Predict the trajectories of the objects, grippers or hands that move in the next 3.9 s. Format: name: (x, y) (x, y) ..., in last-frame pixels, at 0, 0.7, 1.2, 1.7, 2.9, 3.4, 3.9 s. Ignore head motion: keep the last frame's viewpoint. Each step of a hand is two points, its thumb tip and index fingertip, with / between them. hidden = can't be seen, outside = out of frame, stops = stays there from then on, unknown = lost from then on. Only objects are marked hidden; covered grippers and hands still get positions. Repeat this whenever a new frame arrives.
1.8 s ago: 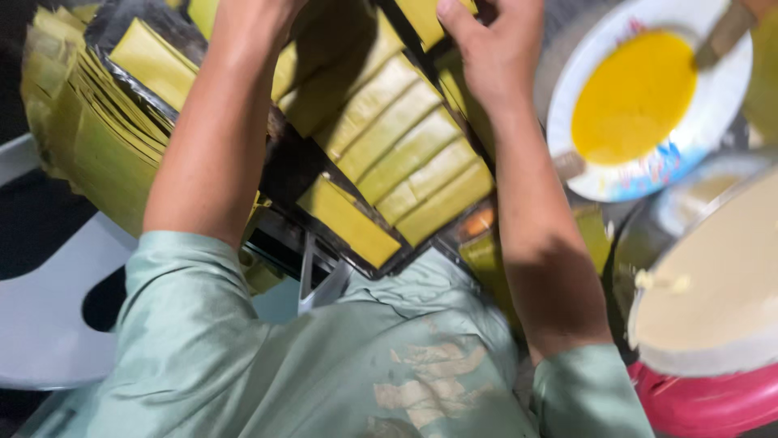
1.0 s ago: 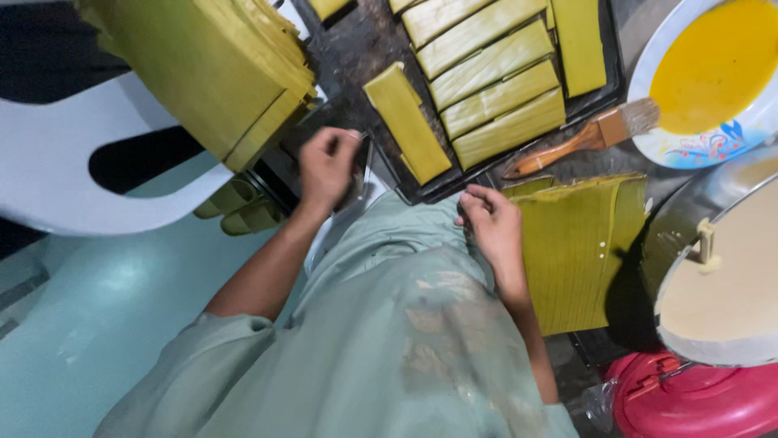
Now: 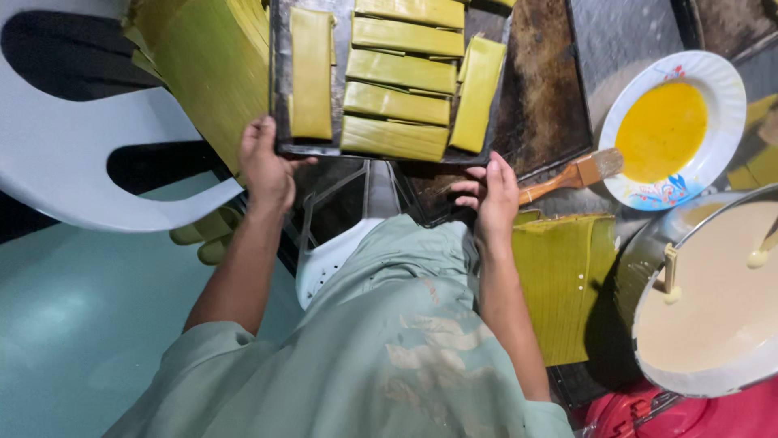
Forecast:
dark baking tray of leaf-wrapped packets: (391, 55) outside hidden hidden hidden hidden hidden
banana leaf sheet with white spots: (559, 290) (559, 290) (559, 290) (559, 290) (559, 290) (579, 254) (589, 335)
banana leaf wrapper: hidden hidden hidden hidden hidden (567, 237) (595, 221)
left hand: (266, 120)/(275, 117) (302, 44)/(287, 11) unknown
right hand: (494, 166)/(485, 157) (355, 49)/(339, 47) (477, 151)/(465, 136) (486, 169)/(476, 146) (555, 278)/(572, 273) (595, 337)/(607, 336) (543, 271)/(579, 269)

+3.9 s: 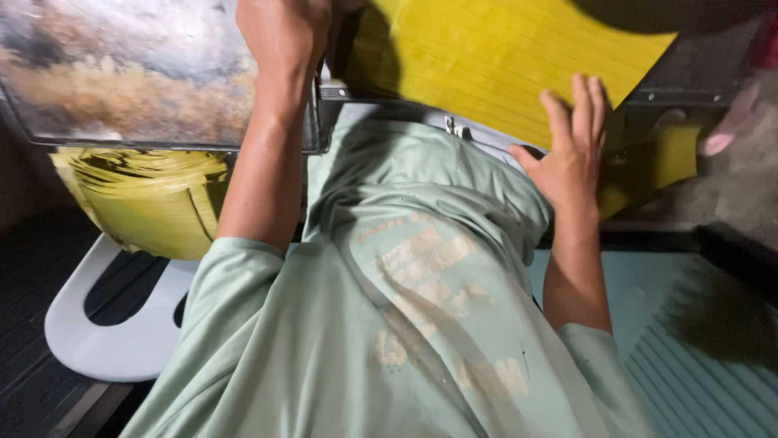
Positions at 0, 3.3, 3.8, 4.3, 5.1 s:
banana leaf wrapper: (498, 55) (502, 92) (501, 64) (491, 41) (509, 64)
left hand: outside (424, 52)/(406, 36) (403, 57)/(403, 48) (414, 22)/(413, 16) (532, 140)/(530, 49)
right hand: (523, 153)/(551, 113) (538, 128)/(545, 125) (569, 94)/(581, 86) (567, 72)/(572, 60) (552, 107)/(556, 81)

